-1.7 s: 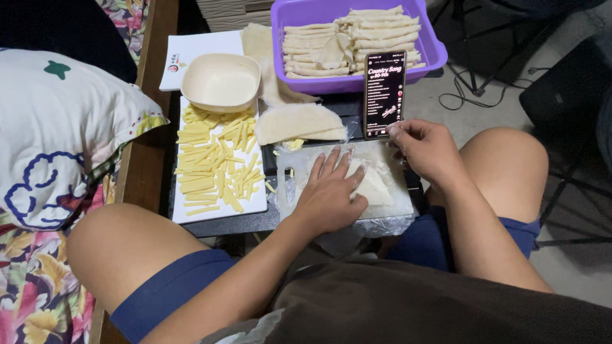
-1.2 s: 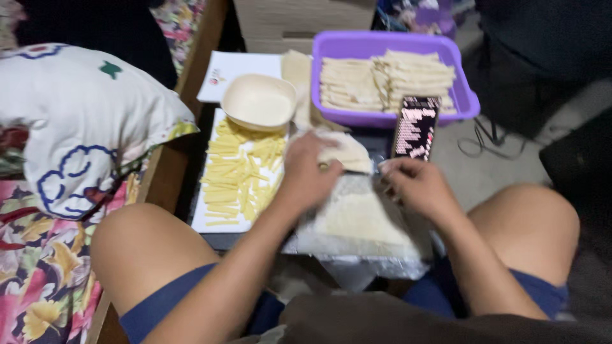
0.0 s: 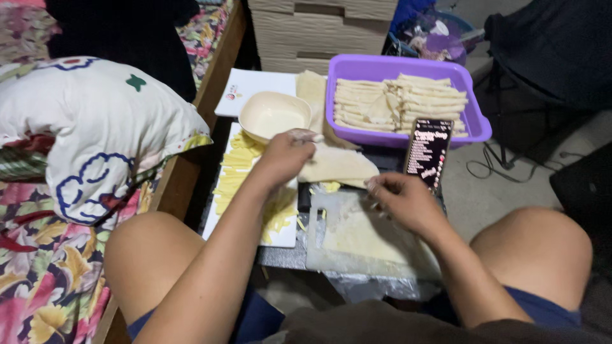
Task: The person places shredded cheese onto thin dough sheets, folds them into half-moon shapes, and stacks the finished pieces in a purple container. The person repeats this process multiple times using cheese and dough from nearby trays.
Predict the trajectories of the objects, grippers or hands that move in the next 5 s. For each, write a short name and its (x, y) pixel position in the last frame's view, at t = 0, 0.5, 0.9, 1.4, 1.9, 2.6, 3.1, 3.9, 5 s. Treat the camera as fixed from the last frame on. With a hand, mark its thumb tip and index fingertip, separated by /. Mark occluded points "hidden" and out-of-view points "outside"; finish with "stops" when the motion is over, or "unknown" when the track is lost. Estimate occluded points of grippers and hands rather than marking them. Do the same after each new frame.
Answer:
left hand: (312, 149)/(316, 138) (361, 239)/(362, 211) (400, 247)/(400, 216) (359, 241)/(349, 213) (305, 149)/(293, 126) (299, 148)/(292, 140) (329, 193)/(335, 174) (351, 240)/(362, 212) (363, 241)/(355, 207)
right hand: (371, 185)/(367, 188) (422, 184)/(419, 187) (419, 181)/(415, 183) (420, 181)/(415, 184) (382, 187)/(378, 186) (353, 192)/(351, 194) (402, 183)/(400, 184) (404, 187)/(399, 187) (402, 188)/(398, 187)

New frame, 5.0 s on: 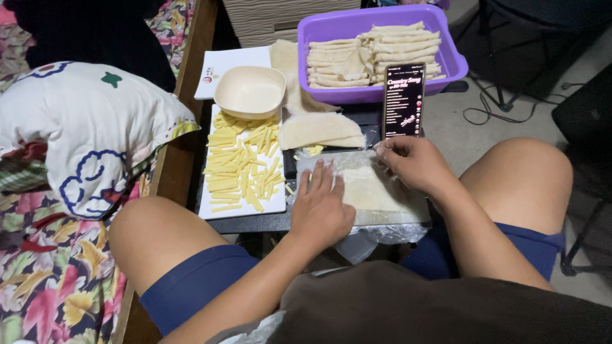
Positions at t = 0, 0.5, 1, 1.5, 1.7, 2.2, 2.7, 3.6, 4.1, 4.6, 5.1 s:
yellow cheese strip: hidden hidden hidden hidden hidden hidden hidden hidden hidden (308, 183) (329, 201)
left hand: (347, 207)/(337, 177) (338, 185)/(336, 168) (317, 200)/(325, 187) (314, 227)/(314, 207) (328, 228)/(324, 199) (391, 221)/(388, 198) (387, 236)/(396, 222) (219, 163)/(218, 160) (218, 161)/(220, 161) (303, 188)/(298, 183) (327, 205)/(323, 197)
right hand: (380, 153)/(378, 152) (379, 151)/(377, 150) (382, 149)/(380, 151) (382, 153)/(379, 151) (396, 139)/(395, 143) (402, 136)/(401, 140) (385, 145)/(386, 150) (235, 158)/(247, 155) (262, 156)/(275, 153) (364, 200)/(373, 192) (370, 206)/(378, 196)

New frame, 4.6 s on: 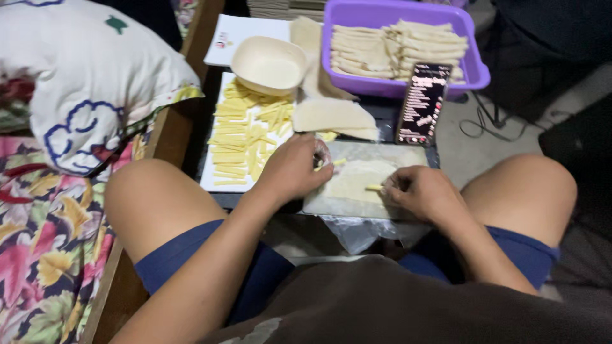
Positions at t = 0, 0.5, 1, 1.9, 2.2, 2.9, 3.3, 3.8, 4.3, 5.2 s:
thin half-moon dough wrapper: (361, 182) (361, 182) (361, 182) (361, 182) (361, 182) (361, 182) (361, 182) (376, 178) stops
yellow cheese strip: (337, 163) (367, 185) (379, 191) (387, 190) stops
yellow cheese strip: (375, 187) (394, 191) (396, 194) (396, 192) (396, 193) (405, 196) stops
left hand: (330, 168)/(323, 162) (350, 189)/(345, 181) (365, 195)/(362, 184) (371, 193)/(369, 185) (373, 195)/(372, 184) (335, 187)/(318, 188) (338, 189)/(319, 194) (365, 193)/(355, 188) (357, 195)/(354, 191) (354, 195)/(354, 190)
right hand: (386, 189)/(394, 182) (392, 196)/(399, 187) (395, 200)/(400, 188) (392, 195)/(396, 187) (392, 197)/(396, 185) (398, 169)/(400, 168) (381, 189)/(381, 182) (377, 200)/(372, 189) (380, 203)/(374, 196) (370, 196)/(373, 189)

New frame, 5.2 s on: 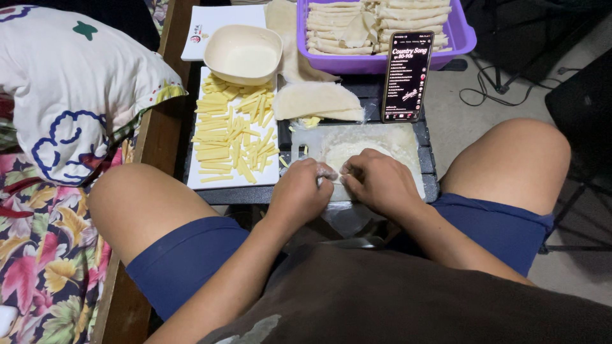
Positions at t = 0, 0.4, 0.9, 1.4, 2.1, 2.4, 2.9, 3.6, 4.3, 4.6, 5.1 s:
thin half-moon dough wrapper: (348, 160) (347, 160) (353, 160) (355, 164) (361, 168) (362, 169) (383, 167) (373, 171) (337, 168) stops
left hand: (328, 180)/(329, 176) (321, 175)/(321, 161) (319, 175)/(322, 154) (316, 165)/(315, 136) (327, 163)/(327, 140) (337, 168)/(340, 148) (373, 173)/(393, 170) (355, 153)/(371, 141) (327, 185)/(326, 179) (321, 191)/(323, 184) (329, 177)/(322, 168)
right hand: (345, 180)/(349, 173) (346, 181)/(350, 173) (345, 190)/(341, 183) (366, 183)/(366, 173) (395, 176)/(400, 174) (381, 191)/(384, 179) (380, 216)/(383, 200) (383, 217)/(387, 206) (346, 185)/(339, 175) (348, 189)/(340, 180) (341, 186)/(343, 178)

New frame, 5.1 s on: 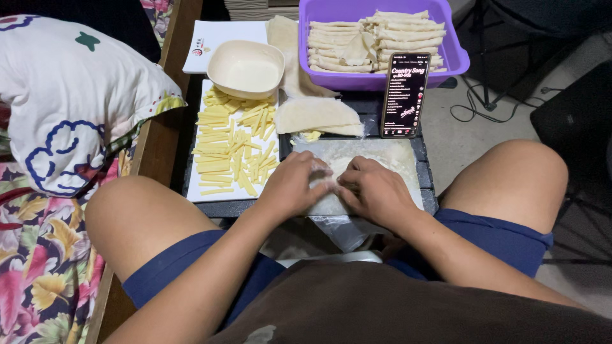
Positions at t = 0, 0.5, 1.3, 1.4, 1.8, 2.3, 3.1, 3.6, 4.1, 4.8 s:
thin half-moon dough wrapper: (338, 174) (352, 176) (365, 174) (365, 173) (366, 171) (368, 171) (359, 172) (353, 175) (352, 174) (349, 170)
left hand: (330, 184)/(322, 175) (329, 177)/(325, 172) (357, 189)/(354, 180) (356, 185)/(353, 177) (356, 175)/(349, 167) (360, 172)/(357, 168) (347, 182)/(346, 178) (342, 195)/(341, 184) (336, 185)/(331, 177) (334, 176)/(326, 161)
right hand: (341, 193)/(343, 185) (378, 194)/(376, 186) (376, 186)/(378, 178) (379, 185)/(379, 175) (379, 181)/(385, 174) (382, 181)/(387, 174) (372, 188)/(373, 182) (370, 189)/(371, 182) (368, 185)/(371, 175) (371, 177)/(369, 171)

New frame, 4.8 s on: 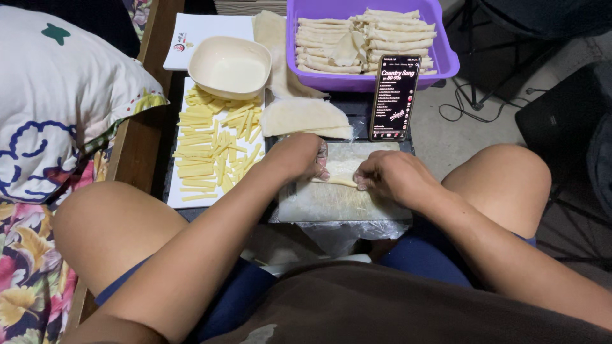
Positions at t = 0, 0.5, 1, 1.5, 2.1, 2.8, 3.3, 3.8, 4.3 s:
thin half-moon dough wrapper: (340, 175) (342, 171) (349, 172) (348, 149) (404, 38) (409, 32) hidden hidden hidden
thin half-moon dough wrapper: (304, 117) (304, 117) (304, 117) (304, 117) (304, 117) (304, 117) (304, 117) (287, 113) (316, 102)
left hand: (325, 181)/(317, 165) (347, 206)/(346, 184) (344, 180)/(341, 150) (347, 153)/(345, 143) (388, 46)/(383, 35) (335, 25)/(331, 26) (264, 122)/(254, 129) (281, 118)/(285, 118) (293, 113)/(299, 114)
right hand: (362, 182)/(360, 176) (371, 178)/(363, 167) (356, 184)/(359, 150) (355, 162)/(356, 135) (422, 45)/(429, 33) (458, 14)/(463, 10) (332, 92)/(333, 90) (294, 112)/(297, 118) (340, 90)/(325, 92)

